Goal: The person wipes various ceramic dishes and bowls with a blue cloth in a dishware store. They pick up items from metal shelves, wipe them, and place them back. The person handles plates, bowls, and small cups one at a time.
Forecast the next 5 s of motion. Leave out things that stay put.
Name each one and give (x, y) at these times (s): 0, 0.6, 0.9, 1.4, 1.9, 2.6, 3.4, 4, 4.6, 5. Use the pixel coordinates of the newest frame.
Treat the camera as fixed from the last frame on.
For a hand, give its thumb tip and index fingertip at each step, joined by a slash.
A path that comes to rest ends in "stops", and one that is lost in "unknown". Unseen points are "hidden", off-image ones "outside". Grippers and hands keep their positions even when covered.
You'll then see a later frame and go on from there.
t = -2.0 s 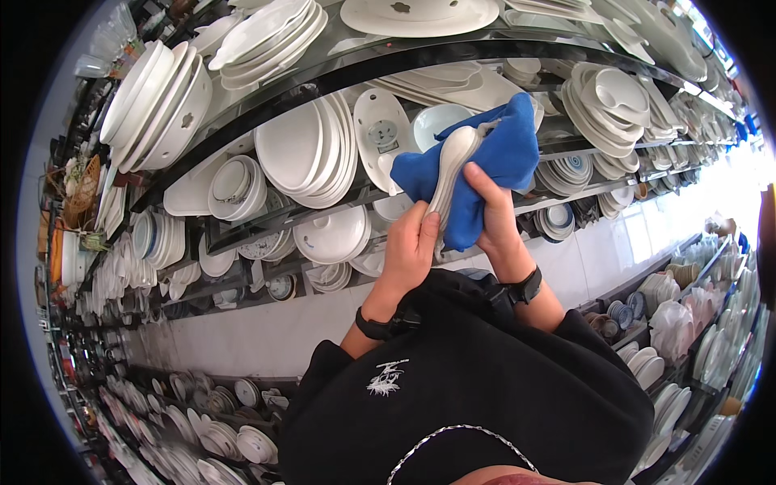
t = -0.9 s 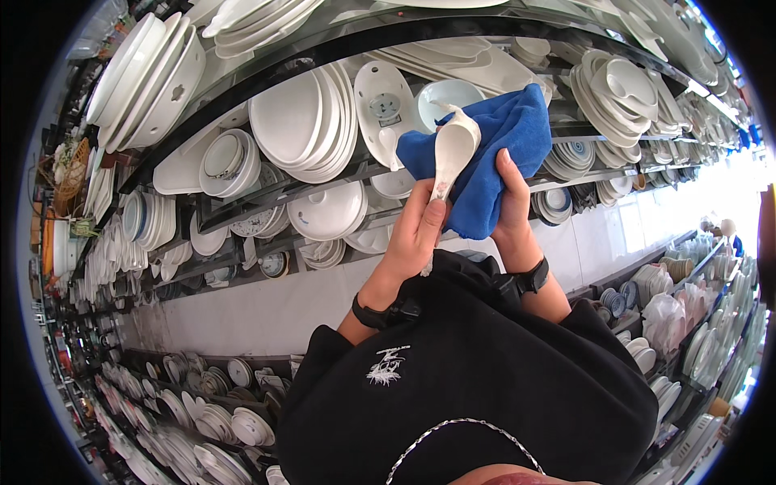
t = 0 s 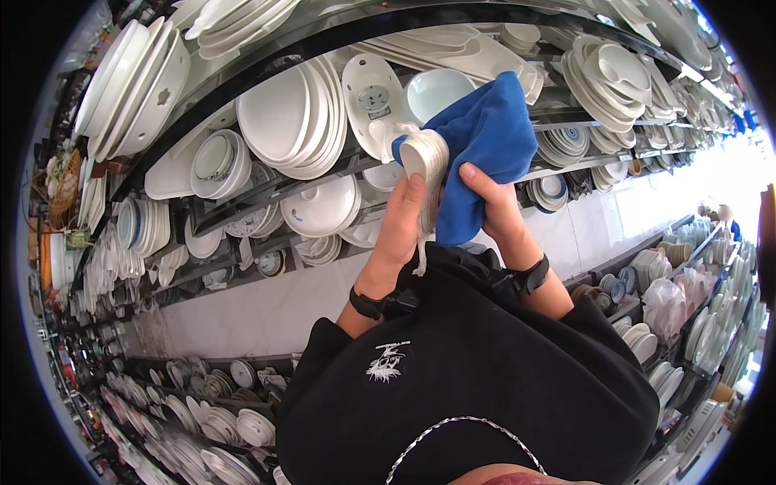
blue cloth: (487, 143) (482, 146) (481, 146) (478, 147) (474, 145) (471, 144) (472, 140) (476, 138) (475, 144) (478, 145)
bundle of white ceramic spoons: (428, 170) (412, 188) (415, 190) (426, 183) (428, 179) (423, 176) (417, 172) (420, 167) (422, 177) (419, 183)
left hand: (412, 173)/(438, 159) (378, 171)/(436, 167) (385, 173)/(440, 172) (406, 171)/(444, 171) (415, 171)/(436, 163) (408, 164)/(435, 162) (399, 159)/(435, 168) (416, 163)/(431, 162) (399, 168)/(437, 182) (395, 169)/(438, 177)
right hand: (466, 165)/(459, 148) (473, 154)/(457, 149) (471, 161)/(454, 158) (471, 158)/(441, 174) (462, 160)/(447, 165) (456, 159)/(443, 163) (455, 151)/(446, 157) (458, 152)/(455, 146) (460, 157)/(453, 158) (462, 162)/(451, 161)

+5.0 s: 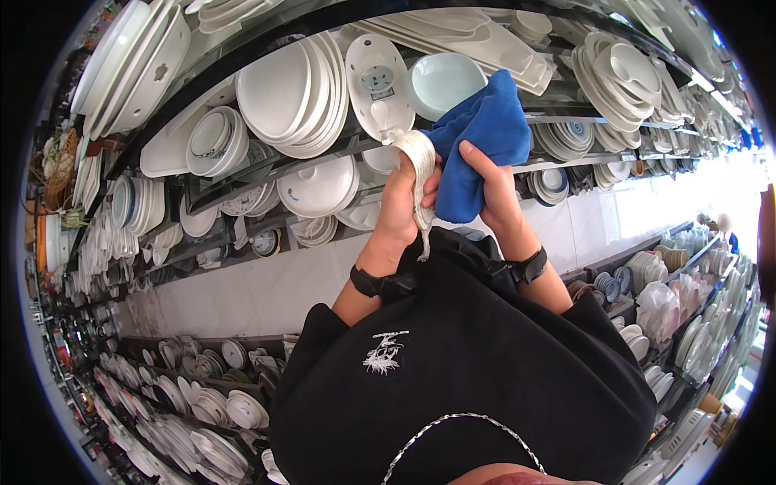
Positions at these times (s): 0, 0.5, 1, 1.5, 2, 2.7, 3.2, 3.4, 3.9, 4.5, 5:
blue cloth: (483, 130) (495, 129) (470, 144) (474, 137) (486, 148) (500, 156) (455, 207) (446, 215) (458, 229) (459, 222) (449, 218)
bundle of white ceramic spoons: (420, 165) (413, 163) (422, 158) (431, 154) (442, 164) (427, 204) (381, 206) (379, 210) (375, 196) (369, 185) (371, 188)
left hand: (395, 149)/(440, 160) (400, 145)/(432, 146) (438, 165)/(431, 154) (440, 168)/(435, 164) (452, 183)/(447, 180) (414, 231)/(418, 239) (390, 225)/(380, 237) (391, 224)/(381, 236) (386, 205)/(379, 216) (382, 194)/(368, 208) (387, 206)/(367, 210)
right hand: (465, 145)/(454, 144) (479, 143)/(475, 133) (437, 166)/(452, 130) (441, 162)/(453, 130) (456, 161)/(465, 139) (492, 157)/(500, 145) (453, 198)/(450, 195) (439, 215)/(439, 209) (456, 228)/(455, 224) (455, 223)/(455, 218) (443, 221)/(444, 217)

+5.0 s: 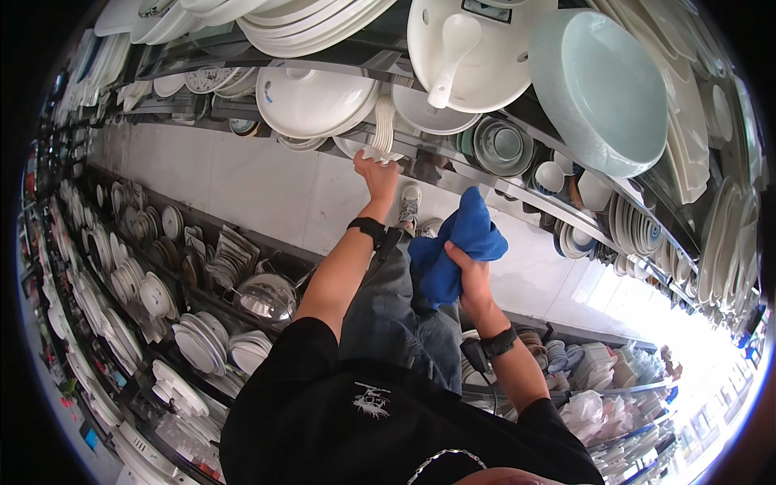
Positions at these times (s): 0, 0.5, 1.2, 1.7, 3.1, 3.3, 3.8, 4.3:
blue cloth: (458, 242) (467, 235) (471, 259) (473, 252) (603, 335) (697, 443) (561, 403) (559, 374)
white bowl with blue flower: (434, 112) (434, 112) (446, 114) (439, 141) hidden hidden hidden hidden
left hand: (392, 159)/(364, 150) (419, 106)/(399, 118) (411, 114)/(420, 116) (395, 166)/(404, 157) (403, 400)/(406, 350) (401, 384)/(413, 319) (429, 380)/(447, 344) (414, 363)/(448, 312)
right hand: (448, 244)/(453, 232) (461, 235)/(465, 224) (463, 262)/(468, 249) (480, 253)/(471, 239) (610, 316)/(646, 302) unknown

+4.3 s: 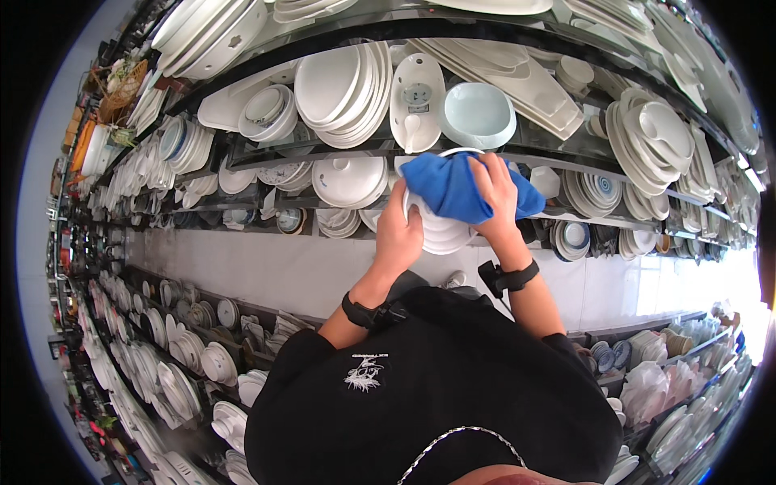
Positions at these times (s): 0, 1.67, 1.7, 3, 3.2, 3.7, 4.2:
blue cloth: (458, 187) (515, 183) (519, 183) (508, 200) (506, 197) stops
white bowl with blue flower: (451, 206) (413, 166) (415, 166) (418, 183) stops
left hand: (412, 206)/(411, 175) (386, 197)/(373, 167) (386, 198)/(372, 166) (433, 181)/(351, 146) (427, 180)/(351, 147) (418, 182)/(346, 149) (412, 181)/(340, 147)
right hand: (458, 191)/(466, 159) (476, 196)/(475, 169) (475, 201)/(473, 173) (456, 224)/(463, 209) (456, 222)/(463, 197) (453, 219)/(464, 187) (452, 219)/(461, 189)

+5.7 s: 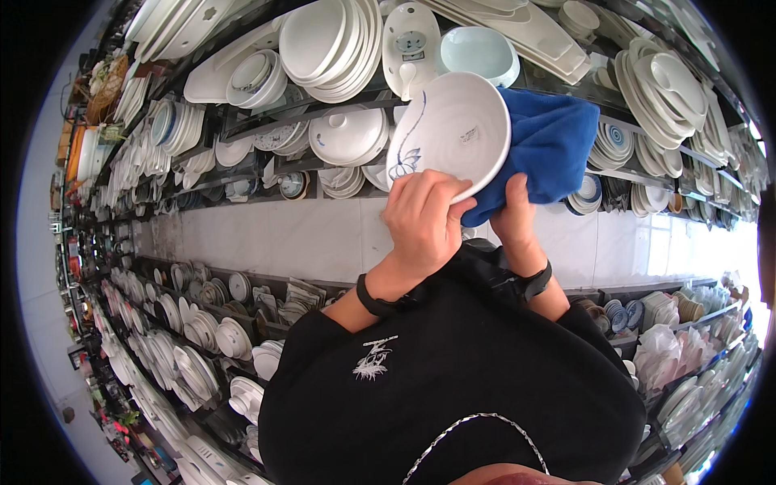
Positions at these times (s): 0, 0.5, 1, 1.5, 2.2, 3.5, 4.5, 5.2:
blue cloth: (544, 145) (543, 115) (491, 169) (493, 168) (505, 218) (472, 175) (459, 187) (459, 186)
white bowl with blue flower: (450, 138) (482, 144) (433, 111) (428, 116) (456, 195) (423, 166) (424, 127) (426, 118)
left hand: (470, 193)/(460, 188) (480, 185)/(465, 180) (365, 141)/(385, 110) (381, 150)/(390, 124) (456, 236)/(450, 235) (402, 183)/(411, 185) (405, 134)/(413, 140) (404, 127)/(412, 139)
right hand: (513, 174)/(497, 147) (531, 117)/(517, 89) (509, 136)/(461, 116) (525, 139)/(483, 132) (492, 208)/(484, 203) (457, 172)/(461, 167) (481, 170)/(456, 171) (480, 171)/(456, 172)

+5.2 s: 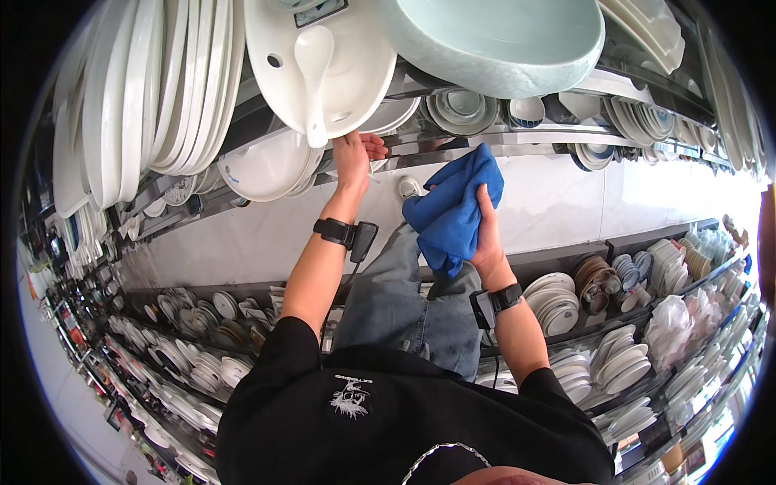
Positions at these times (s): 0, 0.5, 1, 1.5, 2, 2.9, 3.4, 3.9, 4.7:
blue cloth: (453, 209) (478, 202) (535, 212) (575, 212) (562, 214) (561, 206) (622, 243) (684, 297) (717, 413)
white three-cup ceramic dish: (526, 108) (526, 108) (526, 108) (526, 108) (524, 80) (557, 93) (619, 214) (606, 335) hidden
left hand: (347, 121)/(365, 134) (337, 118)/(350, 134) (520, 163)/(514, 145) (534, 112)/(510, 83) (527, 101)/(496, 86) (546, 116)/(529, 93) (598, 227)/(598, 223) (598, 326)/(607, 268) outside
right hand: (485, 185)/(446, 181) (522, 190)/(486, 173) (566, 213)/(547, 191) (600, 212)/(582, 196) (583, 209)/(568, 203) (590, 201)/(566, 190) (619, 263)/(607, 232) (667, 327)/(693, 264) unknown

